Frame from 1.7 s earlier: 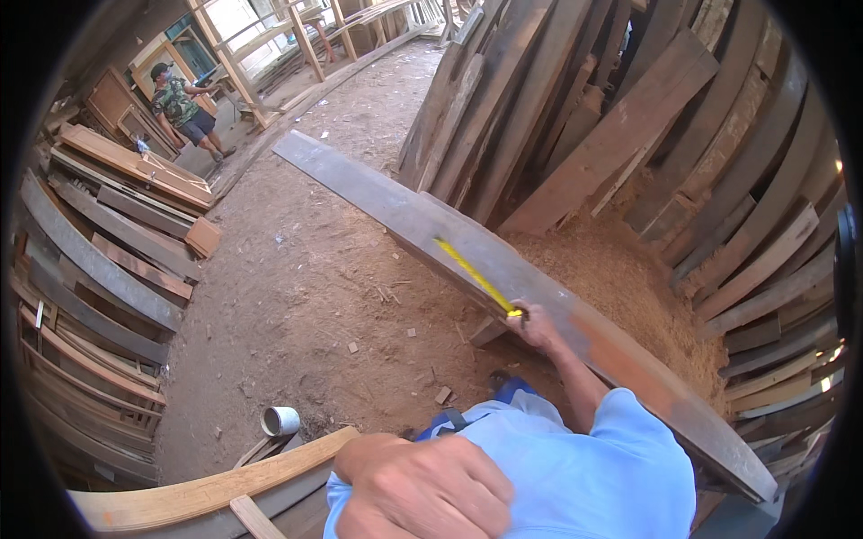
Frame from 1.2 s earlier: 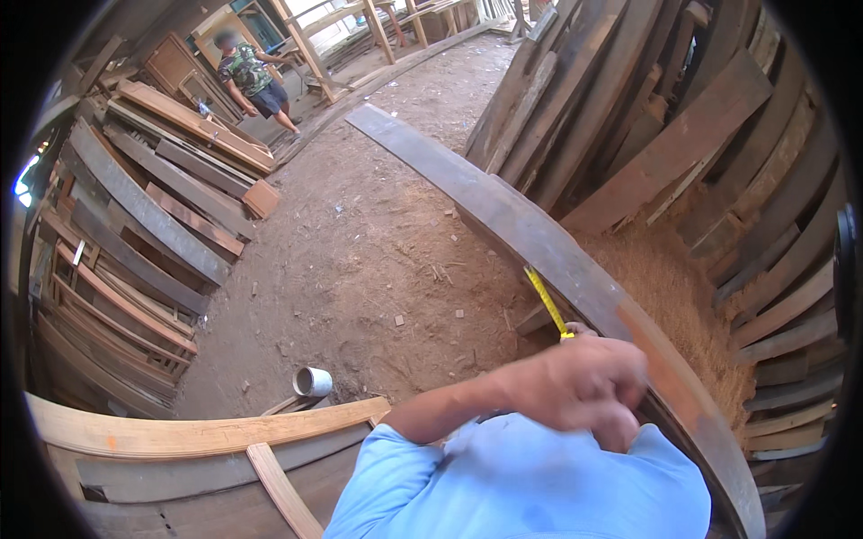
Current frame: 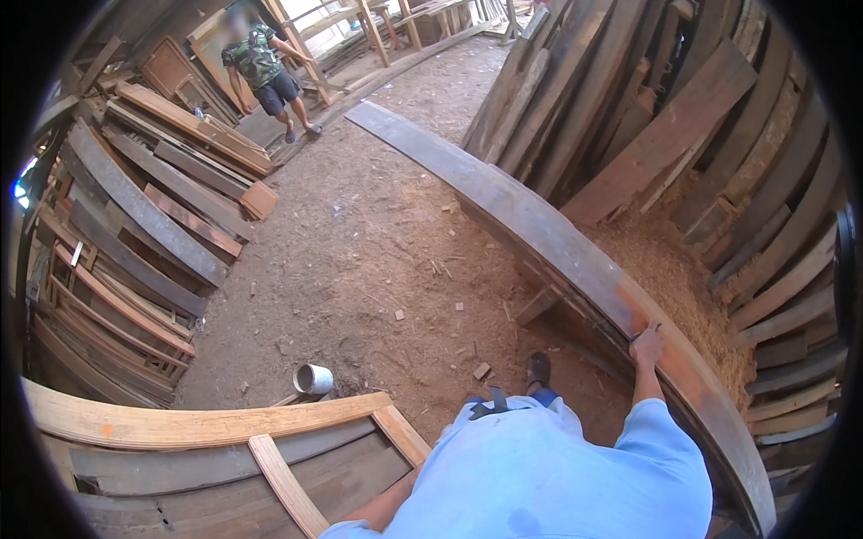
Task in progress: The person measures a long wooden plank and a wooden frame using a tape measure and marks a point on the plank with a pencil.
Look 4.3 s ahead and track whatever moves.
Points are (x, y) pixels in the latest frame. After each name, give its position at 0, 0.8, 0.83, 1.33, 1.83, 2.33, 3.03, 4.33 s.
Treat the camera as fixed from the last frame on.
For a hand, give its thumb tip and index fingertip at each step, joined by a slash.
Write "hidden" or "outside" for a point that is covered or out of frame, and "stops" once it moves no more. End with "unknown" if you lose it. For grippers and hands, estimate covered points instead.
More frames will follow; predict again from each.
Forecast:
yellow tape measure: hidden hidden hidden hidden hidden (489, 324) (346, 410) (221, 458)
right hand: (643, 335)/(656, 320) (642, 336)/(655, 322) (642, 336)/(655, 322) (642, 335)/(654, 323) (639, 330)/(651, 322) (486, 333)/(478, 310) (361, 414)/(346, 399) (256, 456)/(249, 447)

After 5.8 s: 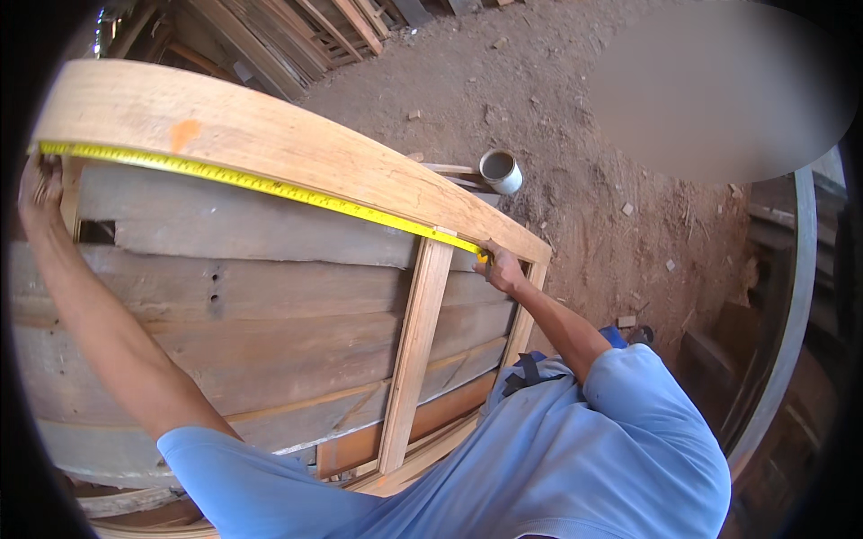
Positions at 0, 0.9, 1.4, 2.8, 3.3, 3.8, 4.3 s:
yellow tape measure: (483, 256) (471, 256) (466, 248) (470, 237) (471, 239) (469, 232) (462, 254)
right hand: (475, 269)/(479, 246) (481, 264)/(484, 241) (481, 246)/(483, 229) (461, 254)/(467, 230) (461, 255)/(466, 232) (459, 251)/(464, 231) (472, 255)/(474, 235)

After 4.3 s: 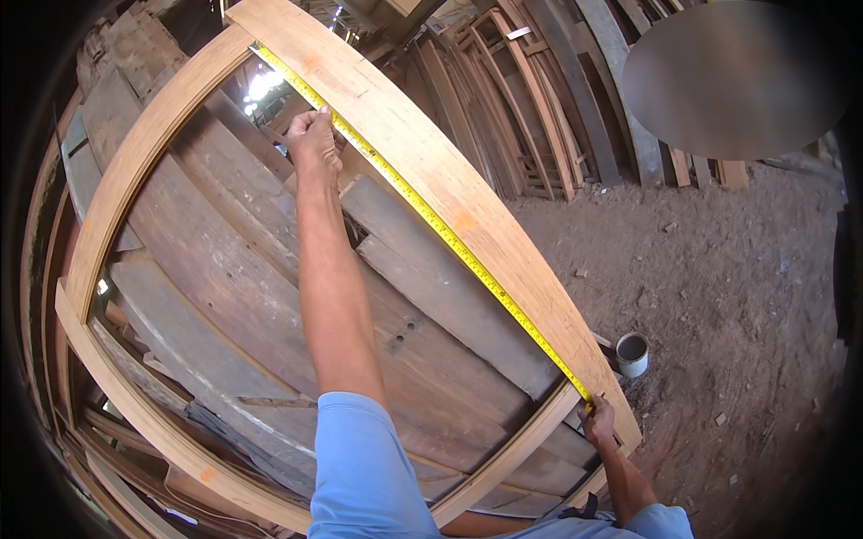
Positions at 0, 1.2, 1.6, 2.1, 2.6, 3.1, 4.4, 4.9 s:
left hand: (326, 104)/(321, 112) (286, 95)/(295, 94) (287, 96)/(296, 95) (290, 97)/(297, 96) (290, 98)/(297, 97) (290, 97)/(296, 96) (296, 97)/(300, 98) (348, 110)/(343, 109)

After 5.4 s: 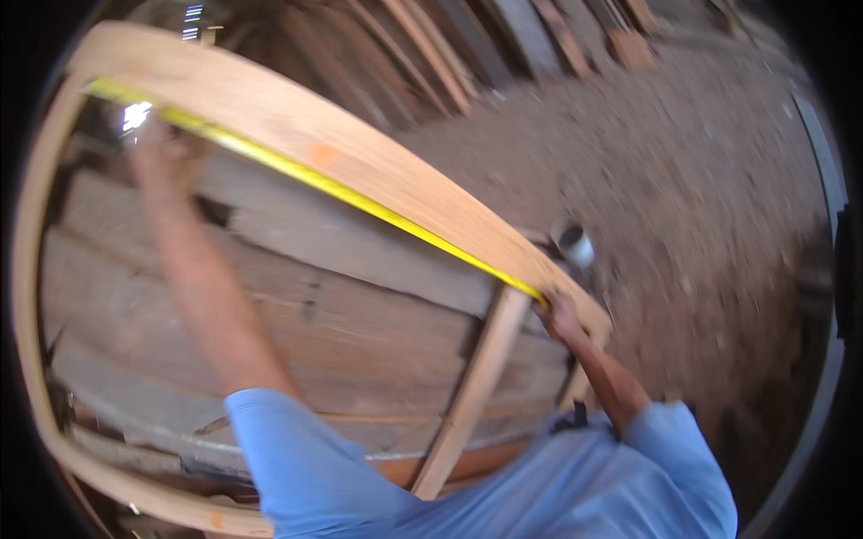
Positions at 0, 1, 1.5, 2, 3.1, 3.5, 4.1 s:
yellow tape measure: (542, 302) (531, 304) (530, 305) (572, 326) (769, 456) (830, 353) (835, 267)
dark pencil: hidden (526, 318) (527, 319) (563, 337) hidden hidden hidden
left hand: (170, 119)/(167, 109) (120, 123)/(127, 118) (122, 123)/(129, 119) (187, 140)/(189, 134) (777, 214)/(773, 220) (812, 295)/(817, 261) (816, 313)/(828, 284)
right hand: (533, 310)/(538, 301) (518, 317)/(522, 297) (519, 319)/(523, 299) (552, 336)/(547, 312) (767, 458)/(769, 444) (830, 347)/(829, 346) (836, 263)/(835, 267)

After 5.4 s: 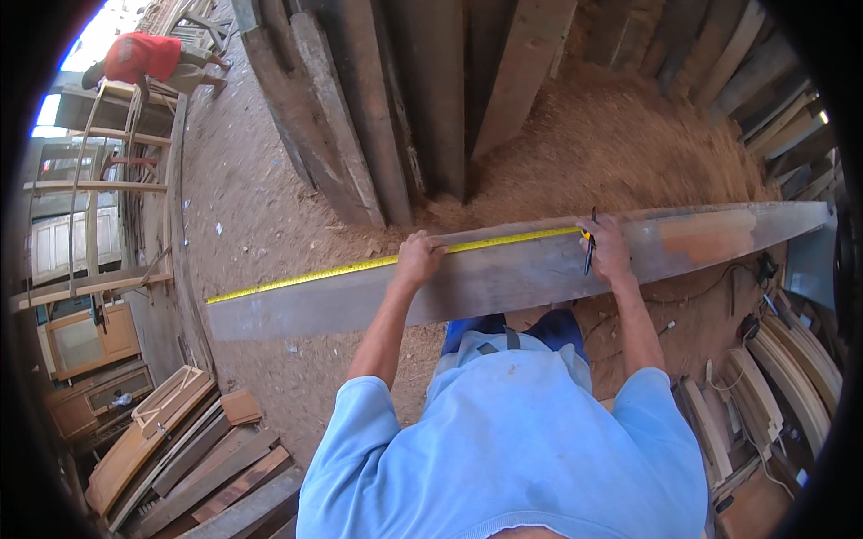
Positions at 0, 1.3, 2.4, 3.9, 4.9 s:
yellow tape measure: (584, 233) (565, 235) (535, 239) (556, 241) (654, 263)
dark pencil: (591, 245) (574, 254) (556, 256) (567, 256) (666, 271)
left hand: (444, 248)/(445, 243) (481, 244)/(477, 244) (484, 244)/(480, 243) (481, 243)/(479, 241) (564, 276)/(556, 274)
right hand: (587, 244)/(583, 226) (562, 242)/(562, 220) (541, 255)/(542, 246) (551, 250)/(553, 224) (663, 273)/(651, 256)

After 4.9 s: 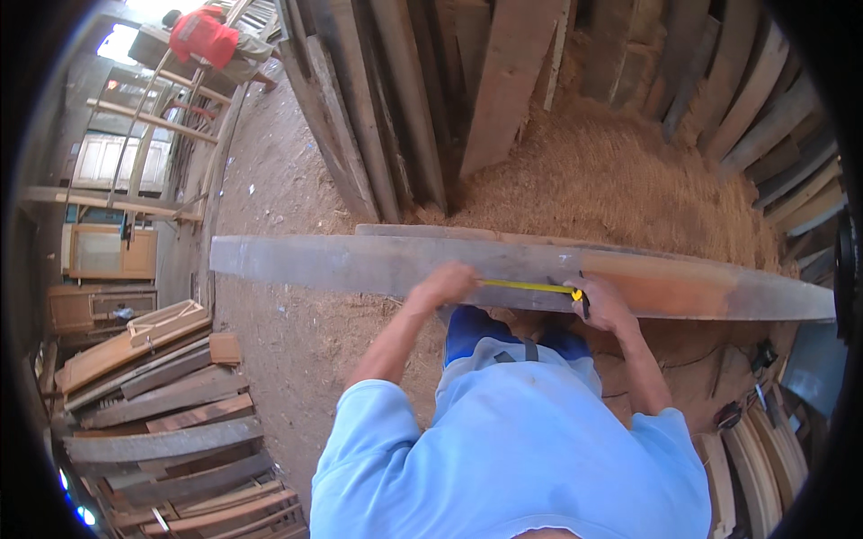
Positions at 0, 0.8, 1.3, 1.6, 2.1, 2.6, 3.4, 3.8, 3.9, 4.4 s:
yellow tape measure: (576, 294) (537, 256) (537, 254) (536, 256) (577, 263) (721, 267) (737, 281) (733, 278) (732, 278) (765, 283)
dark pencil: (585, 305) hidden hidden hidden hidden (723, 273) (735, 286) (727, 283) (728, 283) (766, 291)
left hand: (475, 285)/(472, 282) (511, 278)/(494, 243) (512, 273)/(493, 242) (511, 273)/(492, 243) (498, 264)/(481, 246) (453, 257)/(443, 253) (581, 229)/(572, 225) (705, 275)/(702, 271) (700, 275)/(698, 270) (691, 271)/(691, 267)
right hand: (580, 305)/(570, 284) (536, 261)/(531, 249) (535, 261)/(531, 249) (534, 262)/(530, 250) (577, 267)/(575, 258) (718, 264)/(718, 266) (742, 280)/(741, 278) (736, 278)/(734, 274) (738, 277)/(735, 275) (768, 282)/(766, 275)

